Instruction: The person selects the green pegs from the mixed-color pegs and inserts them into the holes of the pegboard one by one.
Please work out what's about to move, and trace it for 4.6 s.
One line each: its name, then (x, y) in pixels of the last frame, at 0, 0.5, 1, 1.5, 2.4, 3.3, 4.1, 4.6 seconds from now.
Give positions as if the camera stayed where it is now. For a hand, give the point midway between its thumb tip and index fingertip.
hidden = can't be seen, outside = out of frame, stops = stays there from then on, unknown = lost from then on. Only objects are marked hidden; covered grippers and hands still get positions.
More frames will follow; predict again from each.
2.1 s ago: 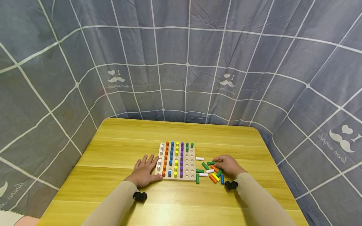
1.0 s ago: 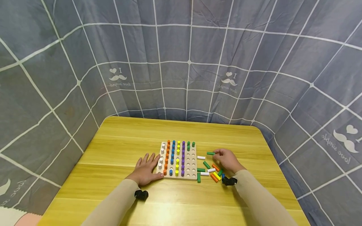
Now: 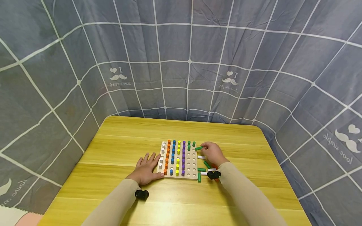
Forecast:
right hand: (199, 149) (197, 149) (195, 148) (194, 148) (192, 148) (191, 149) (191, 147) (204, 148)

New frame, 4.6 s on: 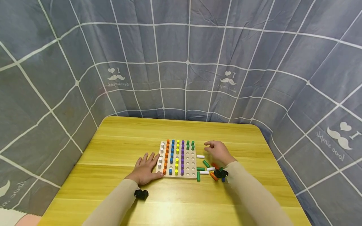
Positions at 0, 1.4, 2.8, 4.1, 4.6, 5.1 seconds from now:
green wooden peg: hidden (220, 171) (220, 170) (219, 168) (215, 159) (207, 153)
right hand: (203, 147) (218, 169) (220, 171) (219, 170) (216, 162) (208, 156)

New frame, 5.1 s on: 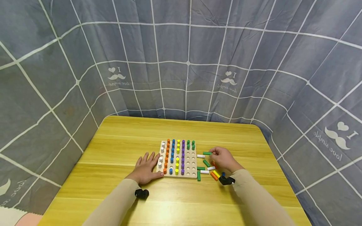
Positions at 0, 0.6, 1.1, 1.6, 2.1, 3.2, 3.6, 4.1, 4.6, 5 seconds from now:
green wooden peg: (207, 153) (197, 151) (193, 151) (191, 151) (190, 151) stops
right hand: (208, 155) (197, 152) (193, 151) (191, 152) (190, 152) (189, 152) (187, 152) stops

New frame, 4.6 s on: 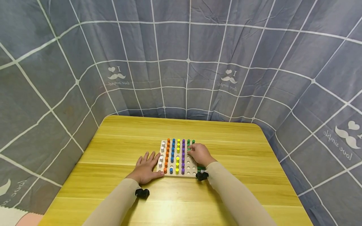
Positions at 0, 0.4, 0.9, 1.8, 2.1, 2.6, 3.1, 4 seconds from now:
right hand: (185, 152) (185, 152) (185, 152) (188, 148) (197, 151) (206, 160) (207, 162) (208, 164)

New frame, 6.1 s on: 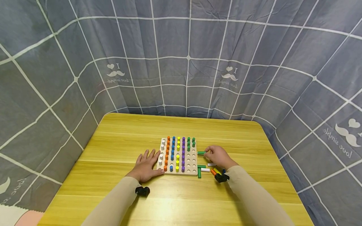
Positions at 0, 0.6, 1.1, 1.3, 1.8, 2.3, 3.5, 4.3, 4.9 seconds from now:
green wooden peg: (201, 153) (198, 150) (196, 150) (196, 149) stops
right hand: (203, 154) (199, 152) (198, 151) (198, 151) (196, 150) (196, 150) (194, 150) (192, 152) (198, 149)

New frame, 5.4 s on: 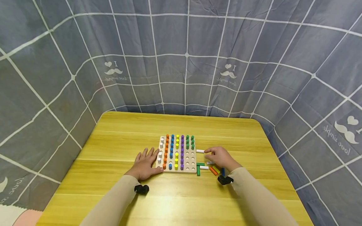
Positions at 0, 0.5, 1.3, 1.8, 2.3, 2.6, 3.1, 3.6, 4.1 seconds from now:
green wooden peg: (200, 164) (200, 164) (200, 164) (200, 163) (200, 162) (200, 161) (200, 158) (196, 152) (192, 151)
right hand: (202, 155) (203, 166) (202, 165) (202, 165) (202, 164) (201, 162) (201, 158) (197, 153) (192, 152)

